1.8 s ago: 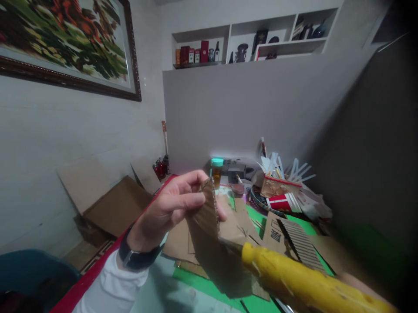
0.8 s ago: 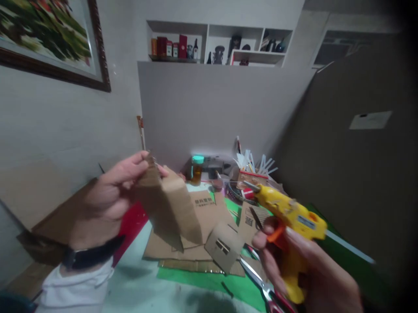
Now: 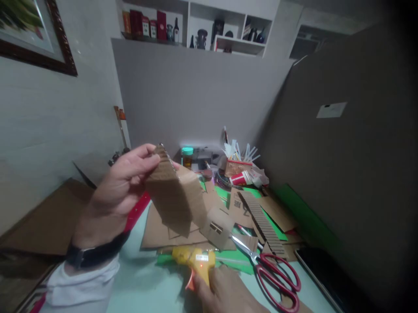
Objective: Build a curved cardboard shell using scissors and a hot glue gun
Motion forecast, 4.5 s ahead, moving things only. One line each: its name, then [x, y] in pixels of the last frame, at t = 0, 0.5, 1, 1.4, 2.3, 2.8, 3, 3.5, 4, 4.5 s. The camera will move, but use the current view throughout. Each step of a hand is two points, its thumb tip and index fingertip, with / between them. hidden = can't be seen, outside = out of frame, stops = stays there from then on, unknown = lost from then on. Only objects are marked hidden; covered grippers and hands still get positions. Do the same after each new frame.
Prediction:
curved cardboard shell: [177, 195] [213, 225] [225, 222] [228, 214] [228, 216] [226, 213] [225, 213] [224, 216] [222, 219] [224, 223]
left hand: [163, 160]/[161, 156] [202, 183]/[205, 185] [218, 191]/[221, 192] [230, 195]/[229, 182] [245, 208]/[230, 195] [237, 212]/[229, 200] [238, 213]/[231, 203] [238, 213]/[229, 209] [223, 218]/[229, 198] [224, 214]/[228, 211]
right hand: [194, 274]/[209, 296] [251, 201]/[253, 228] [233, 200]/[227, 219] [244, 195]/[236, 210] [240, 204]/[246, 223] unknown

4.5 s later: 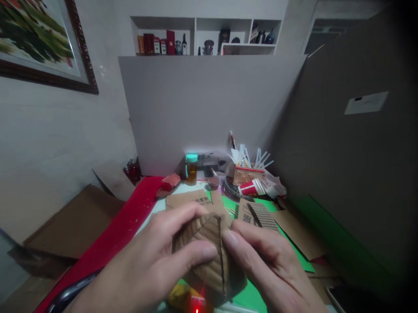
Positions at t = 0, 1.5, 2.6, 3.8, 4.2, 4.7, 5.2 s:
curved cardboard shell: [213, 257] [216, 273] [197, 237] [197, 229] [208, 234] [222, 245] [225, 249]
left hand: [215, 243]/[221, 240] [226, 222]/[225, 248] [202, 195]/[208, 205] [197, 193]/[199, 192] [198, 187]/[201, 192] [200, 189]/[208, 190] [211, 201]/[211, 192]
right hand: [232, 226]/[257, 278] [220, 236]/[224, 275] [211, 239]/[216, 209] [209, 236]/[206, 221] [215, 232]/[212, 220] [230, 223]/[226, 217] [235, 226]/[229, 217]

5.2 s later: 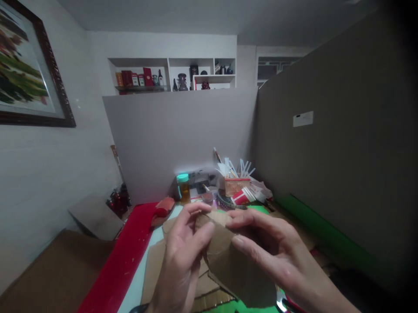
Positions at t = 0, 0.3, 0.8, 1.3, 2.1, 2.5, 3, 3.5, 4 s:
curved cardboard shell: [232, 259] [230, 257] [227, 256] [224, 254] [227, 256] stops
left hand: [211, 218]/[210, 210] [216, 221]/[210, 210] [217, 221]/[209, 212] [216, 221]/[210, 213] [213, 221]/[208, 210] [216, 223]/[210, 212] [215, 224]/[212, 214] [217, 225]/[211, 214] [216, 222]/[206, 213]
right hand: [235, 236]/[229, 229] [236, 237]/[230, 230] [237, 242]/[231, 237] [238, 243]/[231, 241] [242, 246]/[231, 231] [241, 246]/[230, 238] [238, 246]/[229, 236] [234, 245]/[226, 232] [239, 244]/[228, 233]

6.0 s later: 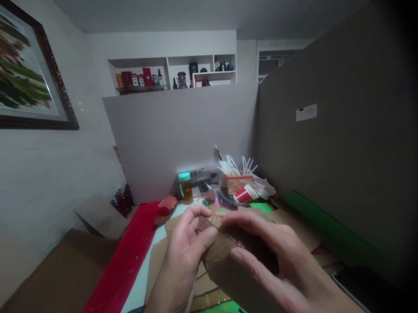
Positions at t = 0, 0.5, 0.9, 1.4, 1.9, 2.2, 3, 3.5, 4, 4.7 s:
right hand: [236, 246]/[221, 225] [237, 245]/[226, 236] [239, 246]/[226, 235] [237, 248]/[223, 231] [236, 249]/[225, 233] [238, 250]/[227, 236] [237, 248]/[225, 233] [236, 249]/[225, 234] [235, 247]/[222, 229] [240, 248]/[227, 231]

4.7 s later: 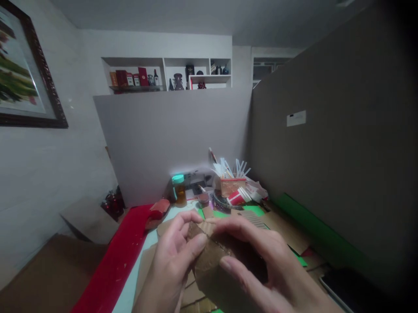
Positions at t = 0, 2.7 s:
curved cardboard shell: [219, 268] [225, 250]
left hand: [210, 229]/[202, 221] [172, 208]/[203, 214]
right hand: [230, 255]/[217, 239] [237, 252]/[235, 212]

